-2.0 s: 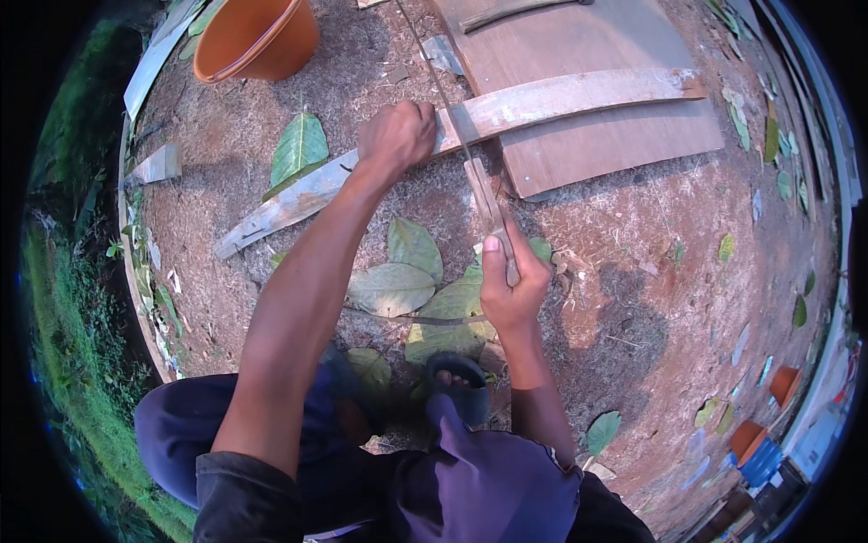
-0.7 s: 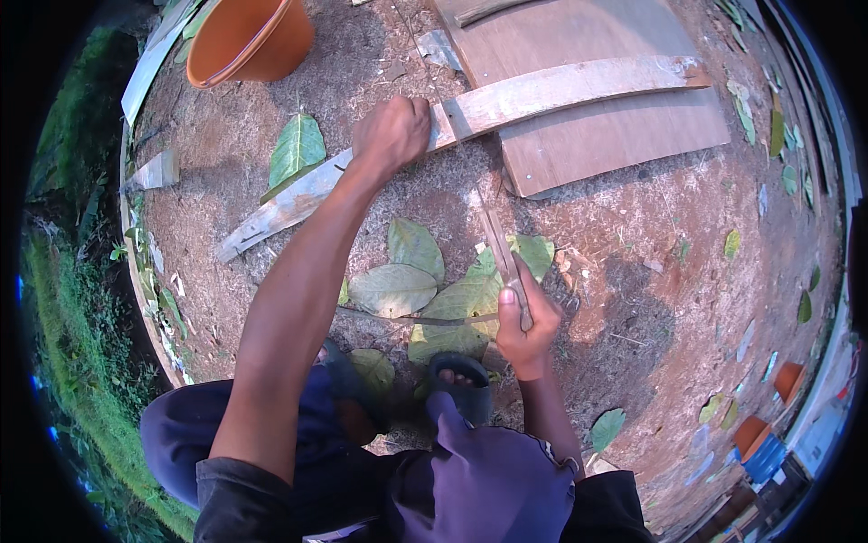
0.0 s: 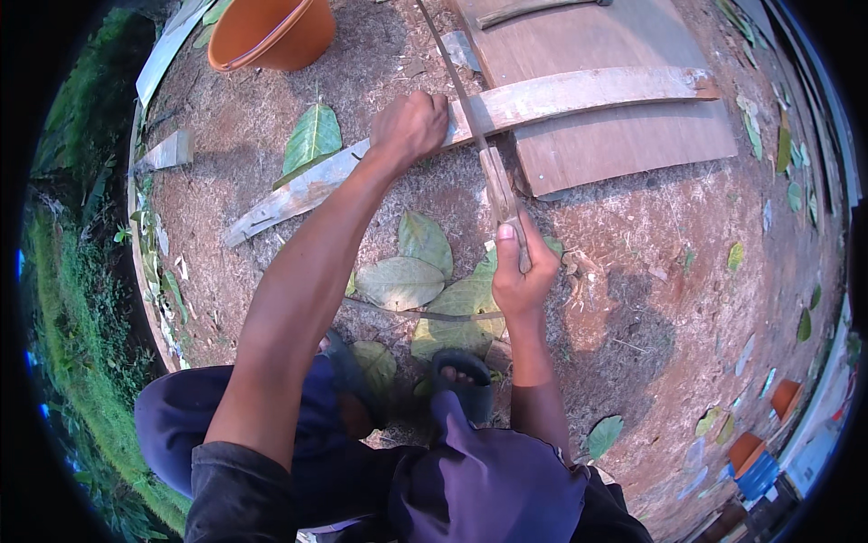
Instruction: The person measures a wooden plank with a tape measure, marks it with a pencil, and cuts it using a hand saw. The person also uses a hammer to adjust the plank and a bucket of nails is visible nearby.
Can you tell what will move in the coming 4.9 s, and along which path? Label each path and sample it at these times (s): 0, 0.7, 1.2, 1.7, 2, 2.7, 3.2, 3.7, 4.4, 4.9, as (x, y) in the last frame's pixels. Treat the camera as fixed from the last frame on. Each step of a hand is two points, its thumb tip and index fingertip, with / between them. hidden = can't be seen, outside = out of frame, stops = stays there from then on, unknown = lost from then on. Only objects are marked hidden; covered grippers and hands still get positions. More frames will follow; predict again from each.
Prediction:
hand saw with wooden handle: (480, 140) (490, 185) (481, 151) (495, 226) (478, 157) (479, 151) (477, 173) (492, 229) (478, 174) (500, 243)
right hand: (502, 253)/(512, 218) (514, 304)/(524, 269) (509, 271)/(520, 237) (515, 340)/(529, 301) (507, 266)/(517, 233) (504, 274)/(516, 240) (507, 301)/(519, 267) (515, 331)/(526, 293) (505, 285)/(517, 252) (519, 322)/(529, 288)

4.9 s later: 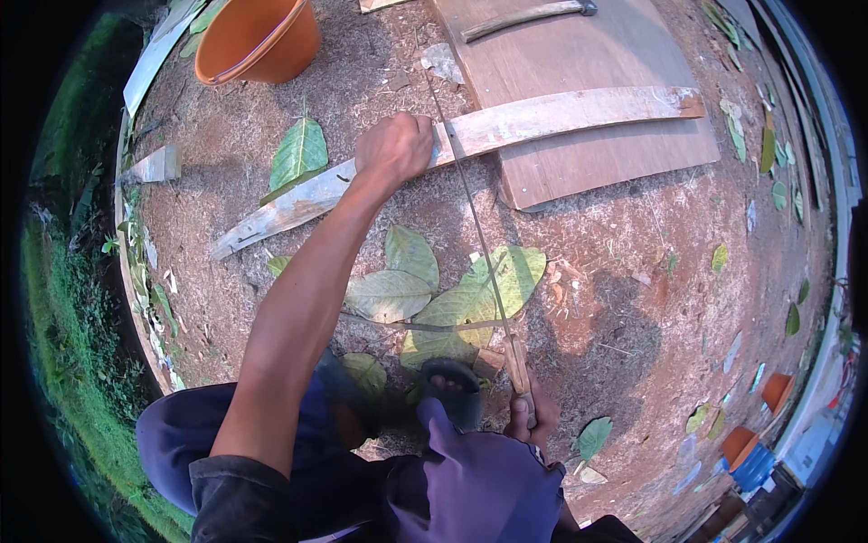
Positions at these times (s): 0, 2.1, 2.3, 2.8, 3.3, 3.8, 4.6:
hand saw with wooden handle: (486, 254) (461, 170) (488, 260) (470, 195) (505, 248) (547, 251) (513, 244)
long wooden plank: (454, 138) (450, 143) (451, 152) (453, 137) (451, 146) (455, 180) (455, 163)
left hand: (418, 111)/(403, 134) (424, 113)/(410, 138) (420, 119)/(405, 146) (421, 118)/(408, 144) (422, 132)/(411, 149) (458, 203)/(428, 172) (442, 188)/(426, 150)
right hand: (505, 330)/(515, 297) (497, 280)/(504, 248) (509, 345)/(517, 311) (496, 300)/(506, 269) (533, 399)/(527, 382) (566, 406)/(549, 401) (548, 388)/(540, 378)

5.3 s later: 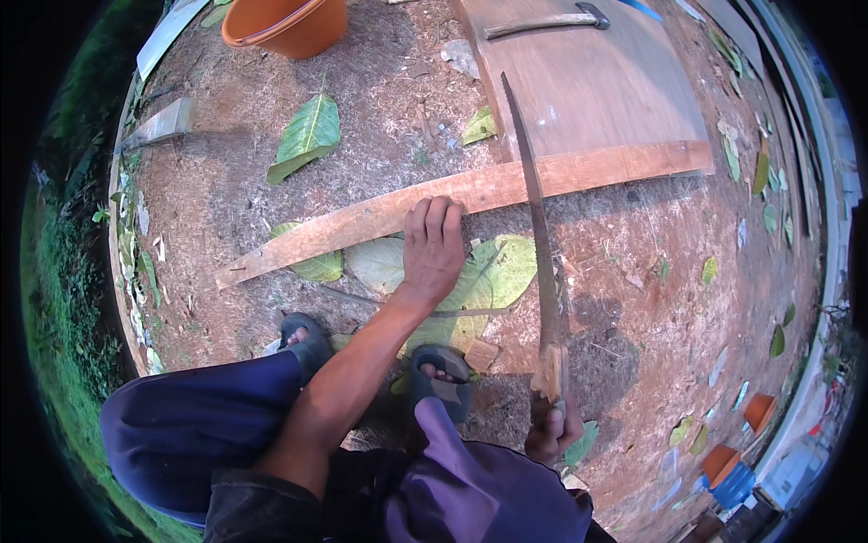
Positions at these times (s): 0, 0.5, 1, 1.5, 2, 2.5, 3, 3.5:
hand saw with wooden handle: (545, 269) (543, 260) (526, 199) (503, 180) (486, 214) (479, 183) (485, 236) (487, 237)
long wooden plank: (469, 191) (469, 185) (469, 151) (460, 128) (462, 124) stops
left hand: (453, 228)/(459, 202) (450, 217)/(461, 195) (448, 176)/(440, 123) (445, 155)/(433, 109) (438, 151)/(430, 115) (430, 146)/(426, 119) (425, 146)/(422, 117) (429, 138)/(423, 111)
right hand: (559, 408)/(543, 407) (555, 401)/(542, 388) (542, 317)/(550, 287) (523, 300)/(536, 265) (500, 337)/(516, 303) (490, 279)/(502, 250) (502, 353)/(511, 319) (494, 330)/(506, 296)

